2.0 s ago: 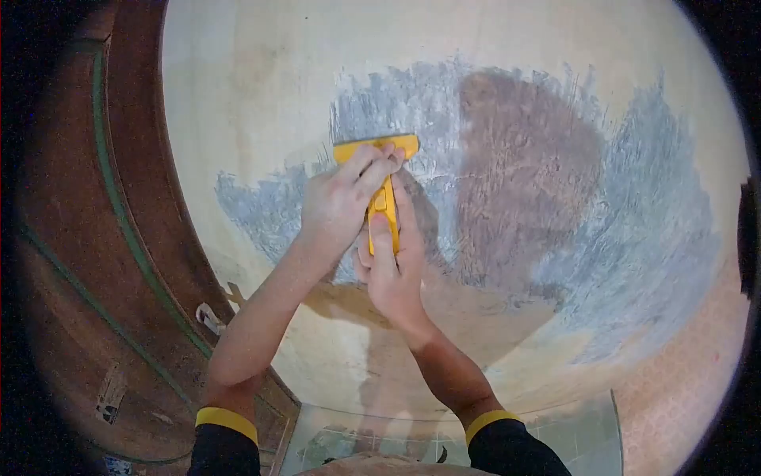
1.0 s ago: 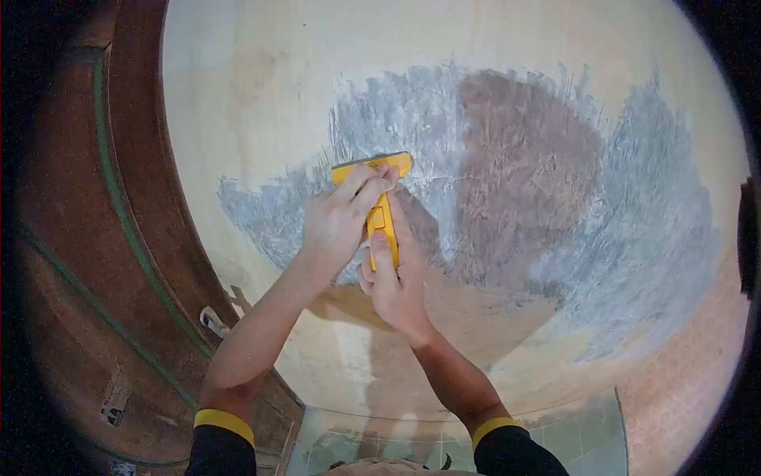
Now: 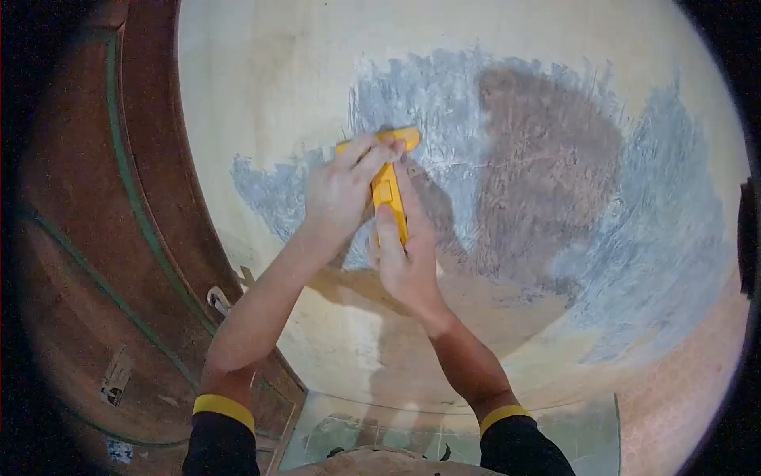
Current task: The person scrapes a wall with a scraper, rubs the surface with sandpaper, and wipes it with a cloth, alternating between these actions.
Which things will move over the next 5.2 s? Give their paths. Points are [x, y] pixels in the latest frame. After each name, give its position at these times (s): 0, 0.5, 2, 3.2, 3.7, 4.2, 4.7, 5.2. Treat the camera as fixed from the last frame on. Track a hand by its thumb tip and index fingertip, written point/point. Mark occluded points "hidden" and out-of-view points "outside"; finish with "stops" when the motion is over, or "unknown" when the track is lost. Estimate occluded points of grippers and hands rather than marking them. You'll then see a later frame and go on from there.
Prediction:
yellow wall scraper: [384, 174] [375, 159] [397, 199] [415, 209] [401, 211] [390, 218] [430, 239] [414, 232]
left hand: [379, 168]/[397, 148] [379, 153]/[391, 136] [392, 199]/[410, 180] [417, 207]/[429, 193] [403, 209]/[418, 192] [386, 219]/[396, 195] [422, 246]/[436, 219] [416, 237]/[427, 199]
right hand: [381, 213]/[387, 177] [375, 208]/[388, 169] [398, 236]/[405, 202] [414, 247]/[424, 209] [393, 249]/[407, 212] [397, 253]/[402, 223] [442, 260]/[445, 235] [421, 260]/[426, 229]

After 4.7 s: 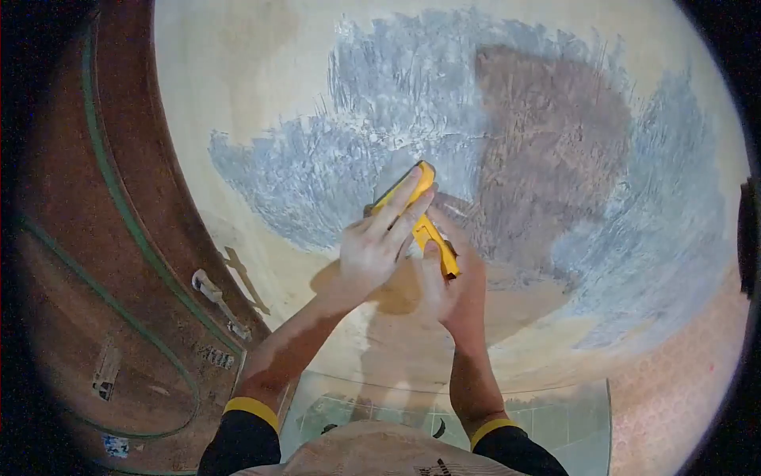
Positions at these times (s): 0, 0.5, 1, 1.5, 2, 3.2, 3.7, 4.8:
yellow wall scraper: [419, 217] [401, 209] [393, 209] [391, 203] [380, 183] [351, 195] [346, 193] [294, 153]
left hand: [410, 224]/[425, 195] [404, 215]/[415, 173] [401, 219]/[413, 180] [396, 206]/[412, 166] [384, 193]/[397, 152] [352, 197]/[369, 158] [350, 196]/[369, 156] [300, 165]/[313, 122]
right hand: [432, 241]/[436, 213] [408, 240]/[414, 206] [398, 245]/[407, 208] [390, 238]/[406, 201] [384, 214]/[398, 175] [352, 226]/[358, 190] [347, 224]/[362, 181] [294, 182]/[304, 144]

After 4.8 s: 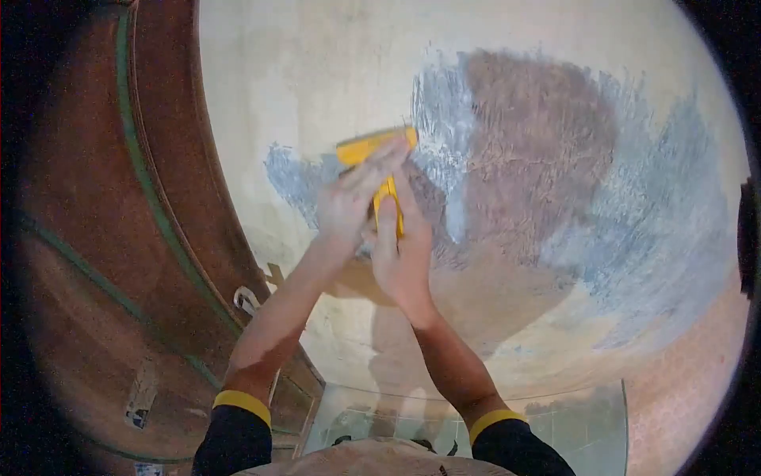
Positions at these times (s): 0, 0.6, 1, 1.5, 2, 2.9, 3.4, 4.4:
yellow wall scraper: [383, 173] [382, 161] [383, 171] [393, 135] [397, 191] [381, 136] [368, 175] [350, 178]
left hand: [381, 184]/[403, 143] [378, 173]/[407, 133] [377, 179]/[407, 142] [392, 150]/[426, 106] [391, 199]/[421, 164] [379, 163]/[409, 119] [359, 182]/[394, 142] [347, 192]/[379, 151]
right hand: [389, 201]/[394, 164] [383, 190]/[395, 156] [385, 193]/[399, 158] [396, 160]/[402, 131] [402, 216]/[408, 184] [382, 174]/[393, 138] [369, 197]/[381, 160] [345, 209]/[365, 172]

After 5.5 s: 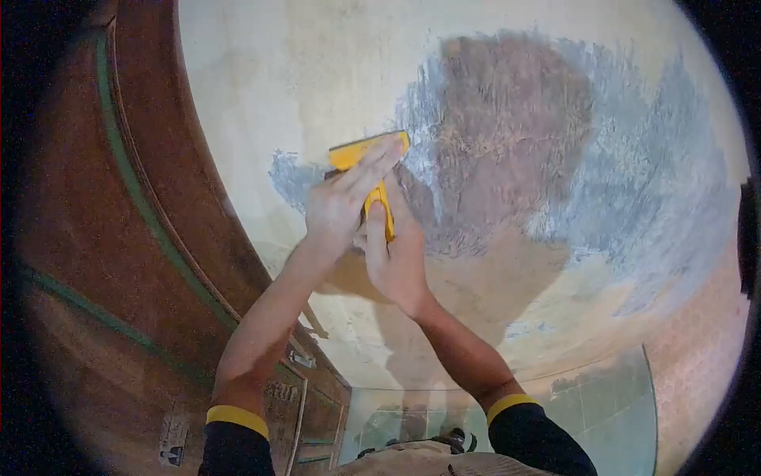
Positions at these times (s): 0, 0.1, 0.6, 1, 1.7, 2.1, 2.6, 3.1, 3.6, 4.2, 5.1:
yellow wall scraper: [375, 177] [373, 143] [363, 178] [368, 189] [367, 163] [356, 162] [352, 153] [350, 185] [353, 160] [374, 157] [400, 133]
left hand: [366, 184]/[396, 141] [369, 162]/[400, 116] [355, 183]/[378, 145] [365, 198]/[388, 157] [365, 176]/[390, 134] [354, 170]/[373, 125] [346, 182]/[366, 142] [343, 201]/[361, 165] [349, 181]/[366, 136] [365, 169]/[389, 126] [388, 144]/[419, 99]
right hand: [377, 206]/[383, 172] [378, 171]/[388, 134] [363, 207]/[376, 171] [371, 220]/[382, 186] [370, 193]/[380, 157] [358, 192]/[374, 149] [355, 187]/[362, 151] [349, 213]/[359, 172] [353, 191]/[365, 155] [378, 182]/[397, 138] [405, 157]/[406, 122]

